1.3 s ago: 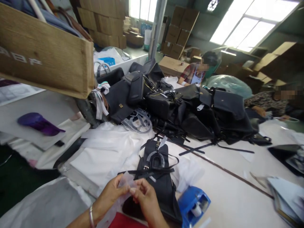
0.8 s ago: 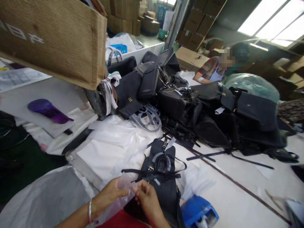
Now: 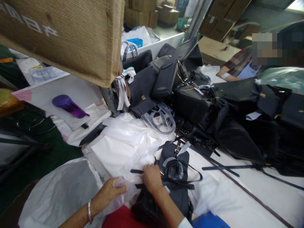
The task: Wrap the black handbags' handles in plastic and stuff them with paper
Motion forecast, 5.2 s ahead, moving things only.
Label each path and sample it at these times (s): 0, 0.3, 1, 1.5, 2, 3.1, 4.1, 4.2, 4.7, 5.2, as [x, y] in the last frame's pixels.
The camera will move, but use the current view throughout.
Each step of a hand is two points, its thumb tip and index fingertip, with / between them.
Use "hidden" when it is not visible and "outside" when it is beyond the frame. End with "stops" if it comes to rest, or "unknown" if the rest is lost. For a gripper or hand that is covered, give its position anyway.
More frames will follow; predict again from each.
clear plastic sleeve: [121, 191] [118, 187] [118, 185] [124, 185] [128, 188] [134, 206] [133, 202] [137, 195] [138, 183] [137, 181]
left hand: [134, 187]/[132, 190] [132, 182]/[129, 184] [132, 181]/[127, 183] [137, 181]/[135, 184] [142, 185]/[140, 186] unknown
right hand: [149, 172]/[149, 170] [155, 171]/[153, 173] [161, 179]/[158, 182] [158, 183]/[155, 185] [156, 189]/[152, 188] [158, 201]/[152, 195] [159, 196]/[157, 196] [161, 192]/[159, 190] [160, 180]/[157, 177] [159, 176]/[157, 176]

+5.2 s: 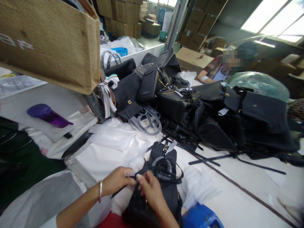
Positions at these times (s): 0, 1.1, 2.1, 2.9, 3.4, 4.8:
black leather handbag with straps: [159, 185] [157, 195] [153, 192] stops
clear plastic sleeve: [124, 184] [108, 223] [106, 210] [106, 207] [106, 209] [113, 205]
left hand: [140, 181]/[138, 183] [124, 222]/[124, 220] [121, 205]/[115, 207] [121, 202]/[118, 202] [121, 201]/[119, 202] [127, 201]/[125, 199]
right hand: [146, 175]/[145, 176] [127, 214]/[132, 225] [142, 177]/[146, 184] [145, 175]/[147, 181] [142, 181]/[141, 186] [142, 189]/[141, 192]

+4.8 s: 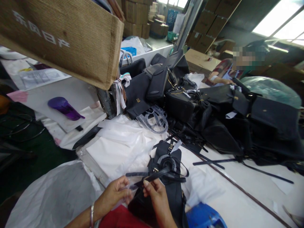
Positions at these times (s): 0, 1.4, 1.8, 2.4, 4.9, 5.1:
black leather handbag with straps: [162, 184] [167, 176] [166, 176] [165, 180] outside outside
clear plastic sleeve: [124, 192] [142, 178] [145, 173] [143, 179] outside outside
left hand: [137, 190]/[134, 188] [151, 172]/[149, 177] [151, 167]/[152, 170] [149, 173]/[149, 174] outside outside
right hand: [151, 180]/[150, 183] [160, 170]/[161, 176] [157, 172]/[158, 180] [159, 174]/[160, 181] outside outside

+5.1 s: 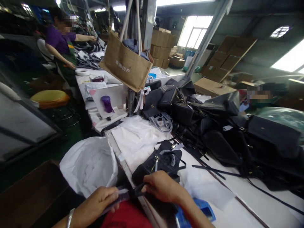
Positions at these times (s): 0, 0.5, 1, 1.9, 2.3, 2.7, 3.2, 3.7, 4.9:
black leather handbag with straps: [159, 166] [161, 172] [161, 174] [164, 172] [165, 173] [165, 177] [167, 173] [166, 170] [174, 162]
clear plastic sleeve: [116, 198] [119, 209] [113, 206] [125, 206] [119, 196] [119, 199] [131, 193] [138, 185] [161, 152]
left hand: [127, 191]/[125, 206] [130, 200]/[128, 216] [121, 205]/[122, 211] [137, 195]/[136, 202] [128, 190]/[125, 198] [130, 189]/[127, 197] [141, 181]/[139, 188] [143, 178]/[141, 187] [163, 149]/[162, 153]
right hand: [149, 188]/[153, 189] [142, 199]/[147, 196] [142, 218]/[142, 201] [148, 203]/[143, 203] [154, 203]/[146, 181] [161, 184]/[153, 182] [148, 191]/[144, 178] [153, 183]/[150, 179] [166, 153]/[165, 154]

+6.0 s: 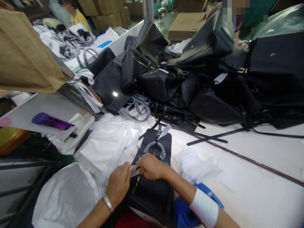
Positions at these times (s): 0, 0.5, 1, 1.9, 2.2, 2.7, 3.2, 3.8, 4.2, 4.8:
black leather handbag with straps: [153, 179] [153, 175] [152, 175] [153, 170] [153, 168] [154, 167] [157, 168] stops
clear plastic sleeve: [133, 170] [135, 168] [137, 168] [139, 159] [137, 158] [140, 156] [146, 156] [146, 154] stops
left hand: [135, 167]/[134, 173] [138, 164]/[137, 171] [139, 164]/[138, 169] [141, 156]/[140, 161] [141, 153]/[139, 159] [142, 153]/[141, 157] [147, 153]/[147, 157] [148, 152]/[147, 156] stops
right hand: [144, 171]/[147, 170] [148, 173]/[148, 169] [146, 173]/[145, 167] [149, 158]/[149, 155] [153, 158]/[153, 157] [154, 157]/[155, 156] [155, 158]/[157, 158] [153, 152]/[153, 153] [153, 151]/[152, 151] [161, 152]/[161, 153]

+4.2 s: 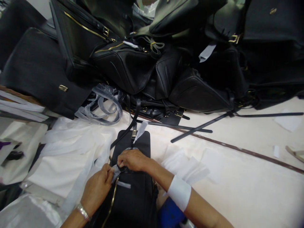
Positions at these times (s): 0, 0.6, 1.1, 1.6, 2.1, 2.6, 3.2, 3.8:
clear plastic sleeve: [115, 171] [117, 168] [125, 165] [128, 163] [129, 165] [128, 165] stops
left hand: [117, 168]/[117, 173] [118, 165]/[118, 170] [127, 162]/[125, 167] [131, 160]/[130, 163] [133, 160]/[132, 165] [132, 159]/[132, 164] [132, 158]/[132, 163] [134, 160]/[132, 163]
right hand: [127, 164]/[125, 164] [137, 163]/[137, 164] [137, 166]/[137, 165] [139, 165]/[139, 165] [141, 164]/[141, 165] [136, 158]/[131, 155] [136, 158]/[134, 156] [135, 161]/[133, 158]

